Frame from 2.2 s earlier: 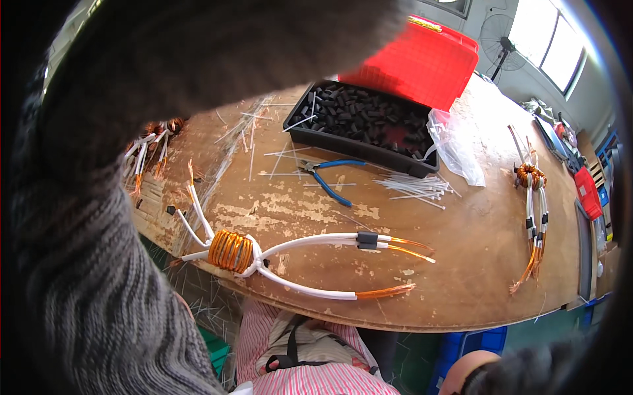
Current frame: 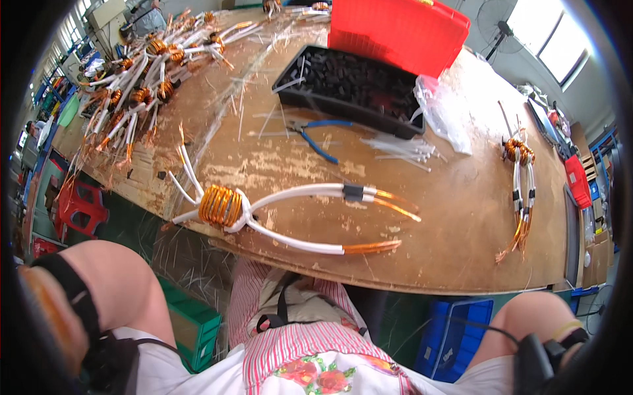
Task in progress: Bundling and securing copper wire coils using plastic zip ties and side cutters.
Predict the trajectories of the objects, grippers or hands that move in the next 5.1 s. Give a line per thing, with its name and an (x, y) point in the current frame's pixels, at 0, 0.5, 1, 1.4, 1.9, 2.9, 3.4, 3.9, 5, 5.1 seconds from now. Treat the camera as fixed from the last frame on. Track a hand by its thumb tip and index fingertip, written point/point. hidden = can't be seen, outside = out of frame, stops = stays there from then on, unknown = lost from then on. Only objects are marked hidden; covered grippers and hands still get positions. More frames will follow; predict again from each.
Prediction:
copper coil with white leads: (221, 205) (221, 205) (221, 205) (219, 205) (227, 207) (244, 209) (248, 209) (248, 207) (242, 207) (229, 205)
short black sleeve: hidden hidden hidden hidden hidden (430, 257) (431, 253) (433, 246) (410, 244) (395, 253)

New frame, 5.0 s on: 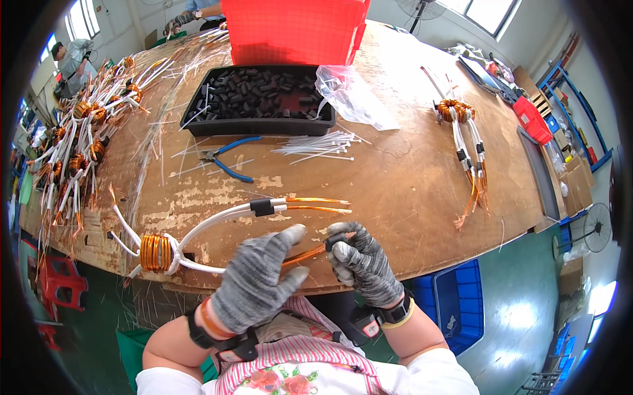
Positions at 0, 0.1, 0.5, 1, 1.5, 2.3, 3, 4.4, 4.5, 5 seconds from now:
short black sleeve: (332, 243) (321, 256) (272, 263) (236, 267) stops
left hand: (302, 268)/(299, 242) (275, 275)/(275, 250) (229, 277)/(230, 264) (234, 276)/(232, 258) (240, 277)/(238, 257) (251, 293)/(248, 279) (260, 286)/(260, 282) (290, 285)/(303, 276) stops
right hand: (336, 246)/(330, 238) (325, 255)/(321, 244) (276, 271)/(273, 255) (246, 271)/(245, 258) (269, 283)/(266, 280) (291, 302)/(285, 306) (298, 297)/(289, 284) (373, 250)/(365, 237) (372, 249)/(364, 234) (344, 273)/(342, 245)

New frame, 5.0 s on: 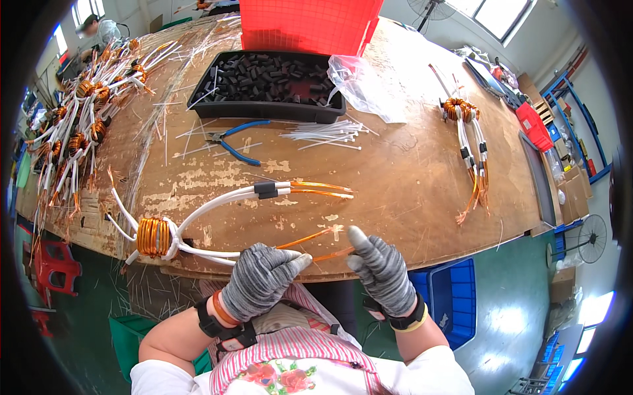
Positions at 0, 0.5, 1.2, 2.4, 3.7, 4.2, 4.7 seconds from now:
short black sleeve: hidden hidden (362, 242) (342, 263) (256, 259) (260, 260) (249, 262)
left hand: (293, 272)/(309, 258) (293, 272)/(309, 261) (294, 270)/(309, 262) (294, 271)/(303, 264) (236, 255)/(232, 246) (236, 257)/(233, 245) (154, 257)/(165, 215)
right hand: (349, 260)/(350, 231) (375, 240)/(375, 240) (374, 229)/(359, 231) (339, 267)/(336, 253) (259, 269)/(255, 251) (270, 268)/(262, 253) (314, 208)/(295, 163)

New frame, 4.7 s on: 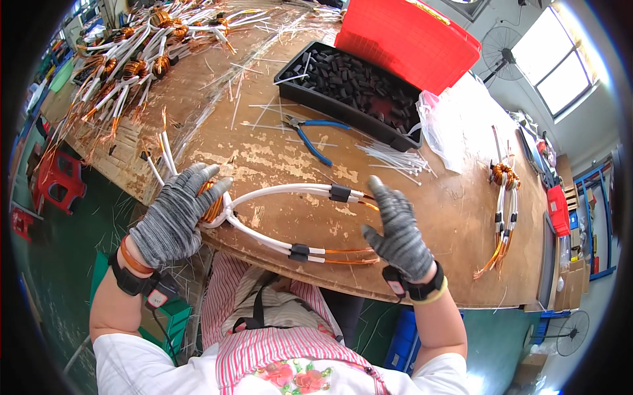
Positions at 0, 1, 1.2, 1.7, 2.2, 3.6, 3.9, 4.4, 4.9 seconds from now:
copper coil with white leads: (208, 200) (271, 150) (267, 152) stops
short black sleeve: (298, 257) (298, 257) (298, 257) (291, 261) (288, 262) (284, 258) stops
bunch of white zip ties: (398, 161) (398, 161) (398, 161) (398, 161) (398, 161) (395, 148) (432, 190) (421, 225) (405, 236)
left hand: (193, 219)/(225, 181) (253, 171)/(261, 151) (270, 244)/(273, 243) (296, 245)/(299, 258) (287, 255)/(295, 252) (245, 205)/(251, 201) (250, 207)/(254, 202) (233, 216)/(240, 212) (257, 254)/(261, 242)
right hand: (371, 226)/(375, 180) (365, 275)/(371, 274) (363, 259)/(363, 261) (330, 263)/(318, 265) (315, 278)/(306, 271) (408, 174)/(406, 159) (430, 194)/(420, 195) (416, 228)/(417, 220) (410, 237)/(407, 227)

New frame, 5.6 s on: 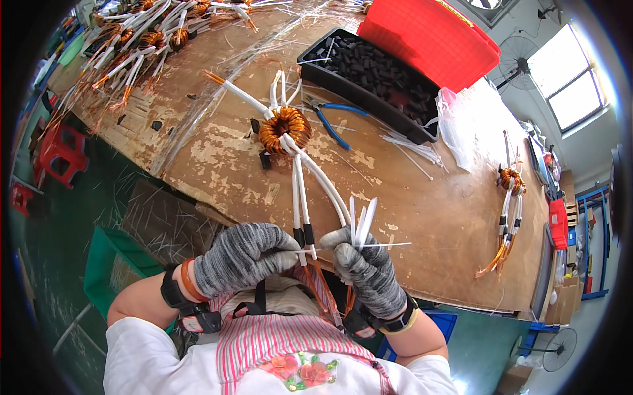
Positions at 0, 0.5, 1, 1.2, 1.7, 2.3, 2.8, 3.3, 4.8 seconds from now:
bunch of white zip ties: (360, 229) (339, 239) (344, 242) (335, 253) (313, 241) (297, 247) (294, 277) (309, 270) (379, 240)
single white zip tie: (309, 251) (302, 253) (302, 252) (300, 252) (296, 254) hidden hidden (282, 268) hidden
left hand: (294, 263)/(289, 256) (295, 263)/(305, 245) (284, 260)/(283, 247) (282, 266)/(283, 250) (283, 264)/(284, 249) (290, 267)/(291, 251) (283, 288)/(281, 276) (272, 282)/(280, 274) (317, 271)/(310, 260)
right hand: (339, 247)/(325, 239) (332, 252)/(324, 249) (325, 261)/(319, 245) (318, 264)/(316, 241) (309, 256)/(313, 249) (301, 261)/(301, 250) (304, 270)/(291, 256) (306, 275)/(309, 249) (388, 226)/(346, 217)

